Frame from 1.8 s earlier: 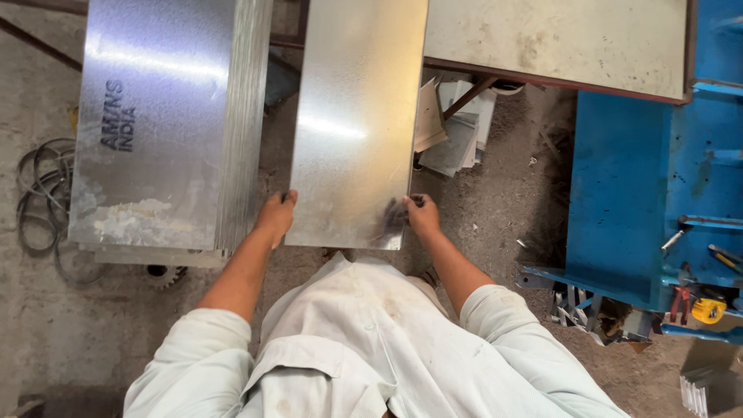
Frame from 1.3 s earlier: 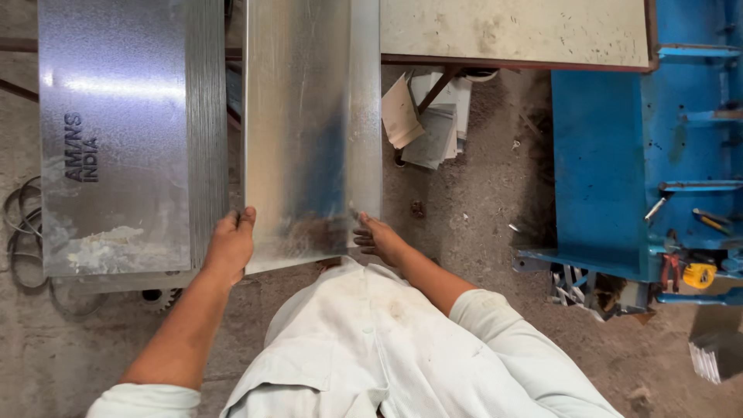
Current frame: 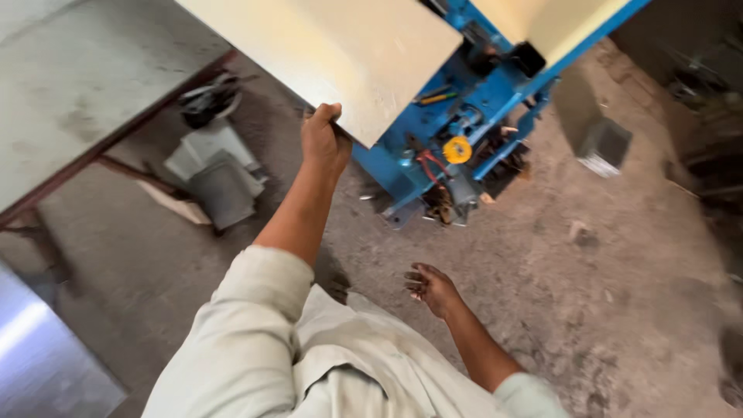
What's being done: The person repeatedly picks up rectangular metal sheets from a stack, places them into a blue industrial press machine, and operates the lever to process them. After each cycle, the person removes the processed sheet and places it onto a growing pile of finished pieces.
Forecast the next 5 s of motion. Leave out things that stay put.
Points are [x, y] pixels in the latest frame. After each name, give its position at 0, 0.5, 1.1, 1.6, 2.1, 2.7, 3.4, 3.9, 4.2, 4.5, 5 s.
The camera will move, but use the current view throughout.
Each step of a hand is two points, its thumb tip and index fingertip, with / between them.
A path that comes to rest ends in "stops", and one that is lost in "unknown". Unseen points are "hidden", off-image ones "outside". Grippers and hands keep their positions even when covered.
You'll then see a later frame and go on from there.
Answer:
long galvanized metal sheet: [331, 52] [336, 63] [345, 67] [386, 83] [385, 79] [399, 89] [405, 88] [394, 69] [380, 54] [378, 49] [382, 43]
left hand: [334, 111]/[327, 101] [385, 130]/[381, 127] [405, 140]/[396, 138] [410, 122]/[409, 124] [407, 115]/[404, 127] [410, 123]/[406, 127] [415, 124]/[414, 131] [419, 122]/[418, 127] stops
right hand: [422, 269]/[414, 269] [459, 273]/[452, 272] [461, 145]/[463, 146] [459, 119]/[466, 130] [469, 103]/[473, 111] [474, 107]/[480, 115] [482, 110]/[488, 120] [483, 106]/[490, 116] stops

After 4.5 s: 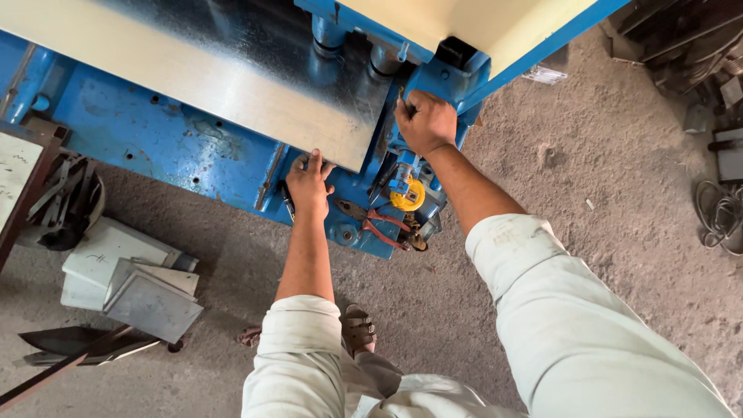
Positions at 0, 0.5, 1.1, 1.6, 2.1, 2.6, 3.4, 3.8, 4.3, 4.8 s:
long galvanized metal sheet: [209, 67] [208, 60] [214, 48] [216, 47] [205, 65] [167, 175] outside outside outside outside
left hand: [315, 150]/[317, 152] [316, 148]/[318, 151] [317, 149]/[319, 153] [318, 152]/[320, 157] [323, 149]/[324, 159] [304, 238]/[305, 226] outside outside outside outside
right hand: [399, 101]/[413, 114] [400, 102]/[414, 113] [398, 101]/[415, 114] [396, 104]/[413, 117] [405, 101]/[422, 116] [395, 99]/[410, 98] [137, 358]/[148, 359] outside outside outside

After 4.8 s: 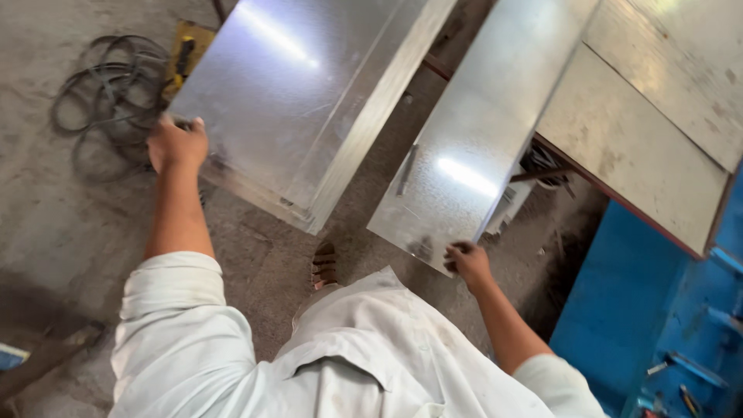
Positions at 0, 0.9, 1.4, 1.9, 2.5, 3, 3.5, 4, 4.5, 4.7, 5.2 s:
long galvanized metal sheet: [296, 93] [304, 106] [316, 95] stops
grey marker pen: [407, 168] [407, 168] [421, 173] [410, 166] [408, 222] [403, 244] [463, 278] [574, 338] [621, 385] [636, 397] [625, 388]
left hand: [200, 121]/[178, 123] [260, 136]/[211, 105] [429, 181]/[413, 180] [416, 171]/[415, 163] [413, 224]/[412, 214] [408, 252]/[408, 240] [476, 286]/[468, 282] [592, 347]/[586, 343] [652, 413]/[649, 402] outside/[658, 415] outside/[651, 411]
right hand: [449, 246]/[448, 246] [426, 201]/[426, 190] [451, 220]/[441, 214] [489, 283]/[486, 273] [491, 290]/[489, 281] [509, 317]/[507, 307] [531, 337]/[535, 319] [621, 370]/[624, 356] [653, 405]/[659, 401] outside/[659, 417] [644, 411]/outside

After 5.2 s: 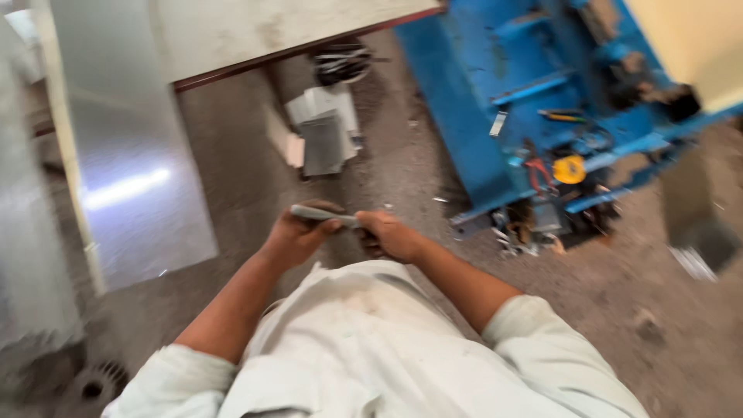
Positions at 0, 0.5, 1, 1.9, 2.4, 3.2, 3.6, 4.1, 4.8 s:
long galvanized metal sheet: [122, 145] [122, 145] [122, 145] [156, 167] [249, 124] [247, 90] [372, 43] [423, 32] [451, 33]
grey marker pen: [325, 216] [510, 129] [510, 129] [510, 129] [510, 129] [510, 129] [510, 129] hidden hidden
left hand: [337, 224]/[339, 216] [224, 272]/[220, 273] [195, 311]/[186, 313] [190, 280]/[212, 277] [263, 223]/[252, 227] [286, 232]/[291, 230] [417, 172]/[413, 171] [483, 155]/[481, 148] [494, 145]/[491, 142]
right hand: [359, 216]/[369, 235] [475, 160]/[460, 168] [350, 209]/[350, 212] [152, 229]/[186, 206] [289, 192]/[303, 179] [388, 171]/[400, 166] [517, 212]/[514, 213] [556, 203]/[554, 203] [567, 137]/[572, 143]

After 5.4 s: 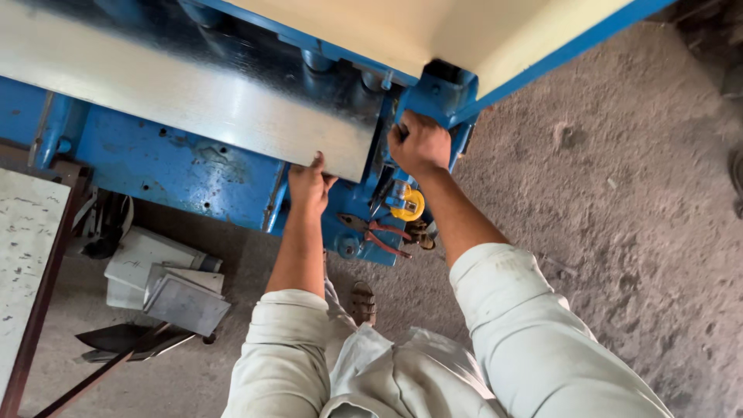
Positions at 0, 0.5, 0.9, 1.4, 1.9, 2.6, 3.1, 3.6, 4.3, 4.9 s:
long galvanized metal sheet: [195, 84] [241, 83] [239, 88] [254, 91] [256, 93] [237, 84] [221, 81] [205, 73] [214, 74] [207, 74]
left hand: [320, 152]/[316, 144] [352, 158]/[349, 153] [336, 153]/[336, 152] [334, 150]/[335, 153] [333, 162]/[334, 168] [334, 160]/[331, 173] [330, 163]/[326, 175] [331, 165]/[332, 171] stops
right hand: [395, 126]/[406, 129] [406, 124]/[415, 130] [408, 125]/[418, 133] [406, 128]/[415, 135] [411, 127]/[419, 133] [416, 124]/[424, 132] [413, 121]/[422, 128] [412, 118]/[420, 125] stops

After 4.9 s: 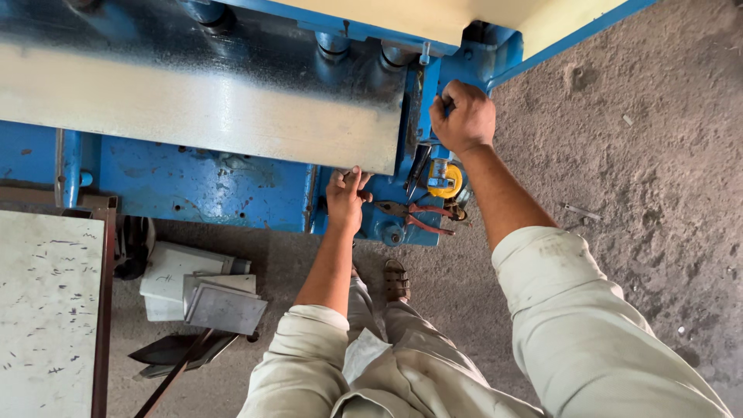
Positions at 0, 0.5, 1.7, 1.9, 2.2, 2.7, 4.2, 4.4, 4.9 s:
long galvanized metal sheet: [203, 93] [202, 92] [131, 169] [122, 211] [24, 324] outside outside outside outside
left hand: [356, 167]/[357, 168] [354, 169]/[355, 166] [346, 224]/[348, 223] [323, 272]/[320, 268] [265, 343]/[263, 332] outside outside outside outside
right hand: [438, 98]/[448, 104] [436, 99]/[447, 105] [418, 75]/[428, 76] [406, 76]/[420, 62] [374, 129]/[377, 124] [302, 331]/[300, 319] outside outside outside

